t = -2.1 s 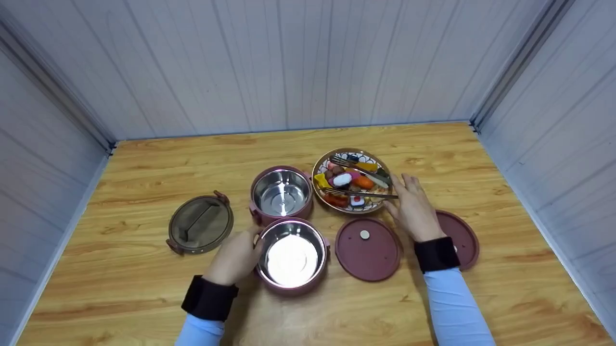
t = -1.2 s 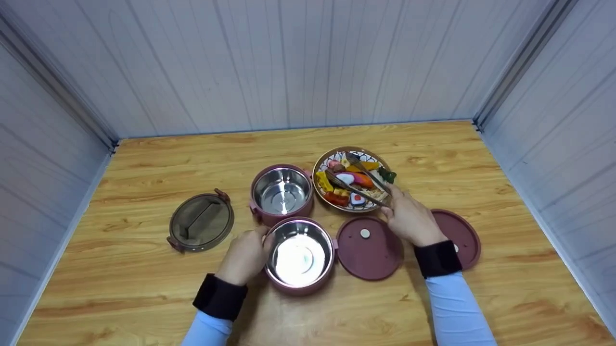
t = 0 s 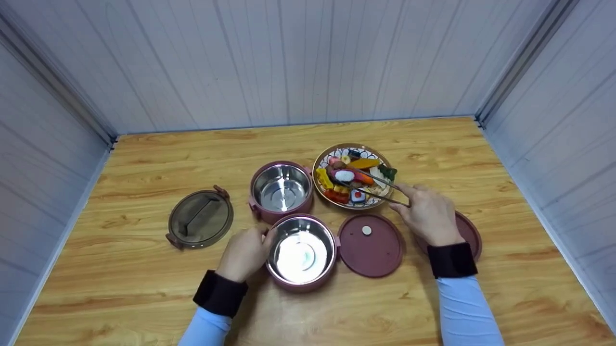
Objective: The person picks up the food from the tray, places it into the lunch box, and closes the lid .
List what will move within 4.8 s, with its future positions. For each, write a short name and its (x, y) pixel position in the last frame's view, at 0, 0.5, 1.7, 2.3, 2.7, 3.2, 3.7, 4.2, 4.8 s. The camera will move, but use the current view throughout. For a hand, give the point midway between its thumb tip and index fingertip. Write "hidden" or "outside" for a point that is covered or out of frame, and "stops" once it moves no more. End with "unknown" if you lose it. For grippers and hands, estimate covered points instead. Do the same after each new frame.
metal tongs: (373, 187) (376, 185) (333, 232) (339, 234) (394, 194) (387, 183) (383, 186) (381, 186) (369, 174)
purple and white nigiri sushi: (345, 176) (345, 172) (298, 234) stops
orange sausage: (363, 178) (363, 178) (363, 178) (363, 178) (363, 178) (363, 178) (363, 178) (353, 176) (343, 171)
right hand: (390, 193) (394, 193) (356, 232) (354, 231) (392, 199) (405, 193) (400, 194) (398, 196) (403, 170)

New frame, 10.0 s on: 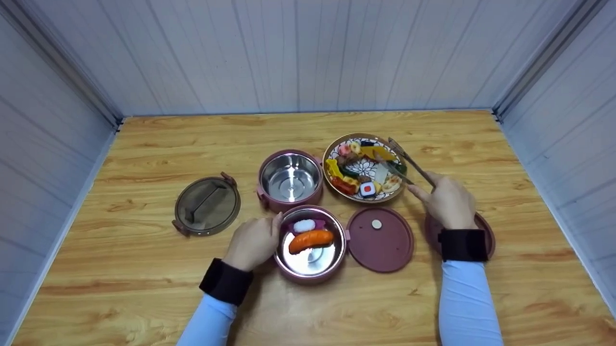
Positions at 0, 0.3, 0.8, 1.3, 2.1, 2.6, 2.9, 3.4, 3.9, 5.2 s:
metal tongs: (405, 166) (400, 169) (406, 164) (376, 198) (345, 239) (335, 250) (336, 240) (393, 174) (381, 193) (386, 190)
flat yellow-orange food slice: (377, 153) (376, 153) (374, 145) (327, 186) (298, 245) (310, 269) (311, 263) stops
right hand: (413, 178) (409, 181) (415, 177) (394, 205) (363, 240) (367, 245) (368, 237) (406, 184) (390, 200) (401, 203)

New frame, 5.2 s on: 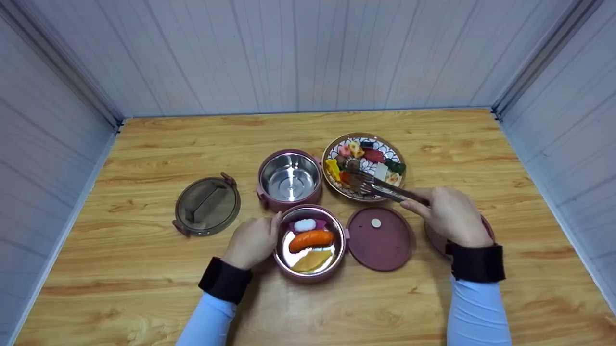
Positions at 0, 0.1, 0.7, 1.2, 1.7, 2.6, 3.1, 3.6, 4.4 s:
metal tongs: (385, 189) (387, 186) (355, 231) (337, 245) (361, 209) (397, 193) (398, 193) (401, 188) (369, 199)
red bacon-like food piece: (347, 179) (349, 174) (307, 236) (297, 254) stops
sushi roll with red center: (367, 188) (367, 188) (367, 188) (367, 188) (367, 188) (367, 188) (368, 186) (369, 181) (324, 195)
right hand: (400, 202) (402, 199) (374, 231) (353, 244) (378, 212) (414, 203) (414, 202) (416, 198) (384, 206)

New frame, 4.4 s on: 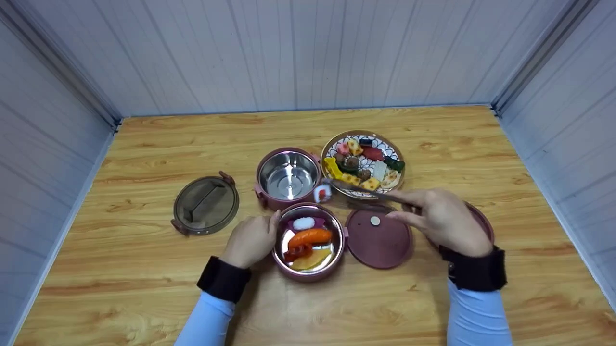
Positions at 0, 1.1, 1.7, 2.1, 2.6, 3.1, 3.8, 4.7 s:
metal tongs: (368, 197) (332, 229) (377, 176) (402, 169) (393, 178) (391, 182) (391, 180) (379, 193)
sushi roll with red center: (322, 193) (286, 235) stops
brown meatball: (364, 175) (364, 175) (364, 175) (364, 175) (364, 175) (364, 175) (366, 173) (341, 183)
right hand: (382, 204) (355, 238) (389, 185) (415, 179) (407, 186) (402, 190) (403, 190) (393, 201)

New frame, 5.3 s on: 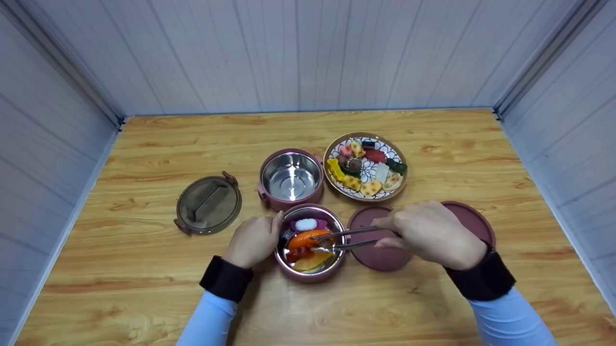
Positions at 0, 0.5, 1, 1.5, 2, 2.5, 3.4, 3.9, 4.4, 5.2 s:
metal tongs: (353, 238) (382, 189) (384, 186) (377, 190) (378, 188) (389, 187) (343, 244) (340, 214) (393, 172) (380, 185)
yellow dumpling with brown spots: (352, 183) (352, 183) (352, 183) (352, 183) (352, 181) (353, 173) (319, 258) stops
right hand: (373, 236) (392, 196) (400, 196) (395, 197) (395, 198) (402, 196) (369, 240) (357, 211) (408, 182) (392, 194)

